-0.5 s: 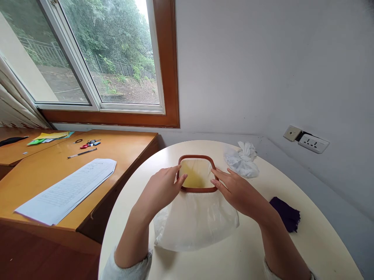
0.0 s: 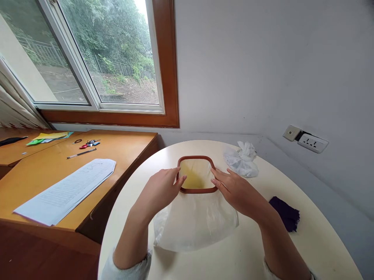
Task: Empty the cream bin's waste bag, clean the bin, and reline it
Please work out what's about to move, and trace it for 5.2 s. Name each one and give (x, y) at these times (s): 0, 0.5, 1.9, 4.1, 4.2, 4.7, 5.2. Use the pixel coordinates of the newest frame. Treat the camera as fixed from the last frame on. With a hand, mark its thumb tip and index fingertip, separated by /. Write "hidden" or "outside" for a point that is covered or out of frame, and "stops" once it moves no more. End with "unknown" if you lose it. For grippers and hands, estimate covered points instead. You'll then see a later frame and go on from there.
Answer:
left hand: (186, 176)/(183, 184) (187, 178)/(188, 180) (189, 183)/(188, 163) unknown
right hand: (215, 181)/(208, 171) (215, 180)/(208, 168) (214, 178)/(209, 163) (214, 185)/(211, 163) stops

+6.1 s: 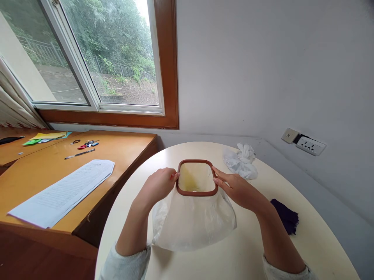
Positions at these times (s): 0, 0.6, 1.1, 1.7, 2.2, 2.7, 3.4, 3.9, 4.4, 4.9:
brown bin rim ring: (197, 177) (197, 178) (196, 177) (199, 177) (215, 186) (243, 195) (278, 182) (277, 177) (282, 179) (282, 179)
small cream bin: (196, 200) (196, 200) (196, 200) (198, 203) (211, 214) (234, 222) (265, 208) (266, 203) (273, 206) (273, 206)
translucent white bin liner: (195, 220) (195, 220) (193, 219) (192, 224) (204, 240) (225, 251) (261, 228) (262, 222) (285, 236) (285, 236)
dark purple cloth: (286, 216) (286, 216) (286, 216) (277, 213) (276, 243) (281, 247) (319, 221) (315, 211) (345, 269) outside
left hand: (176, 175)/(170, 186) (176, 176)/(167, 179) (178, 175)/(168, 179) (184, 176)/(171, 181) (200, 184)/(188, 197) (202, 189)/(191, 201) (195, 190)/(188, 200) (194, 190)/(188, 198) stops
right hand: (218, 177)/(212, 166) (218, 177)/(213, 167) (248, 183)/(242, 176) (277, 219)/(273, 209) (257, 211)/(254, 191) (265, 223)/(264, 223) (306, 206)/(298, 202) (302, 199)/(295, 193) (332, 242)/(334, 263) (319, 260)/(313, 251)

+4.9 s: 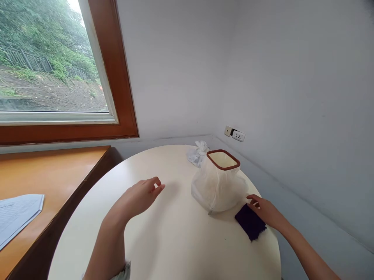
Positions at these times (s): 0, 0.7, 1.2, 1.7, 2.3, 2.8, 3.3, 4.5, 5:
left hand: (164, 185)/(159, 193) (158, 220)/(156, 201) (163, 211)/(161, 193) (164, 211)/(161, 195) (162, 211)/(161, 198) (162, 211)/(161, 199) unknown
right hand: (248, 203)/(246, 200) (182, 207)/(175, 199) (179, 200)/(177, 189) unknown

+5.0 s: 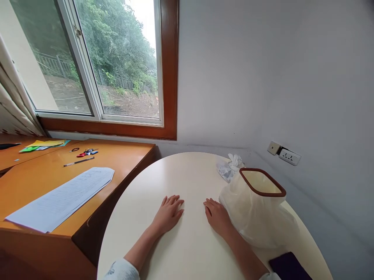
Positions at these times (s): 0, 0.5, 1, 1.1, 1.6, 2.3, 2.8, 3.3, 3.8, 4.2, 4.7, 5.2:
brown bin rim ring: (262, 182) (262, 182) (262, 183) (260, 183) (213, 190) (201, 187) (200, 185) (203, 184) (221, 168) (219, 164) (217, 166) (196, 167)
small cream bin: (257, 205) (257, 205) (254, 207) (252, 206) (206, 216) (197, 215) (197, 214) (199, 214) (203, 215) (205, 215) stops
translucent white bin liner: (258, 217) (258, 217) (250, 219) (248, 218) (202, 231) (195, 235) (196, 236) (198, 239) (205, 236) (207, 235) (203, 238) (203, 238)
left hand: (181, 210)/(185, 202) (180, 209)/(184, 204) (182, 205)/(187, 204) (182, 205)/(187, 204) (191, 210)/(186, 191) (190, 218)/(189, 191) (193, 219)/(191, 194) (194, 219)/(193, 194) (193, 218)/(192, 192) (191, 214)/(191, 191) (186, 201)/(185, 193) (172, 192)/(173, 193)
right hand: (208, 208)/(203, 204) (224, 203)/(218, 200) (251, 191)/(250, 189) (248, 192)/(248, 193) (204, 207)/(211, 212) (195, 197)/(202, 207) (196, 193)/(204, 203) (197, 198)/(206, 211) (224, 176)/(235, 194) (240, 161)/(246, 179) (238, 164)/(242, 179) (196, 182)/(201, 191)

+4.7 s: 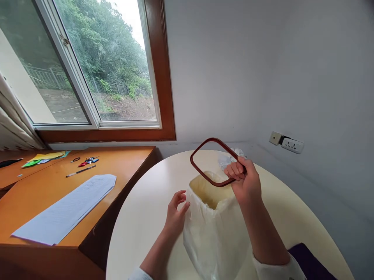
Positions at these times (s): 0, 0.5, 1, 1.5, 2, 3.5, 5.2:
brown bin rim ring: (217, 162) (196, 167) (180, 179) (175, 182) (163, 180) (171, 180) (264, 161)
left hand: (189, 201)/(188, 193) (175, 193)/(176, 193) (161, 190)/(171, 189) (164, 192)/(167, 194) (161, 190)/(162, 191) (167, 193)/(171, 194) (170, 194)/(168, 194)
right hand: (238, 158)/(244, 173) (197, 181)/(203, 189) (190, 191)/(191, 197) (188, 194)/(185, 198) (193, 191)/(183, 188) (195, 188)/(182, 183) (267, 180)/(270, 179)

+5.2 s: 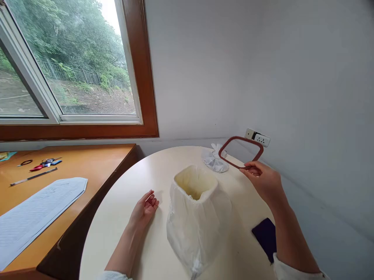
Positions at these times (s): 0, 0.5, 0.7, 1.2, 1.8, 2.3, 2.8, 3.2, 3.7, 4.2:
brown bin rim ring: (241, 152) (237, 190) (238, 193) (242, 194) (250, 202) stops
translucent white bin liner: (198, 221) (198, 221) (198, 221) (198, 221) (202, 227) (200, 217) (203, 204) (206, 197) (205, 193) (208, 192)
left hand: (153, 192)/(151, 192) (152, 192)/(151, 192) (153, 192)/(152, 193) (159, 193)/(159, 194) (177, 210)/(175, 214) (167, 197)/(166, 197) (152, 183)/(150, 185) (157, 173)/(149, 174) (157, 170)/(149, 167) (152, 168)/(141, 172)
right hand: (243, 170)/(245, 169) (239, 196)/(241, 204) (239, 197)/(242, 206) (236, 192)/(236, 199) (224, 197)/(225, 202) (232, 190)/(229, 192) (240, 178)/(233, 171) (241, 168)/(240, 154) (236, 167)/(236, 152) (238, 163)/(237, 148)

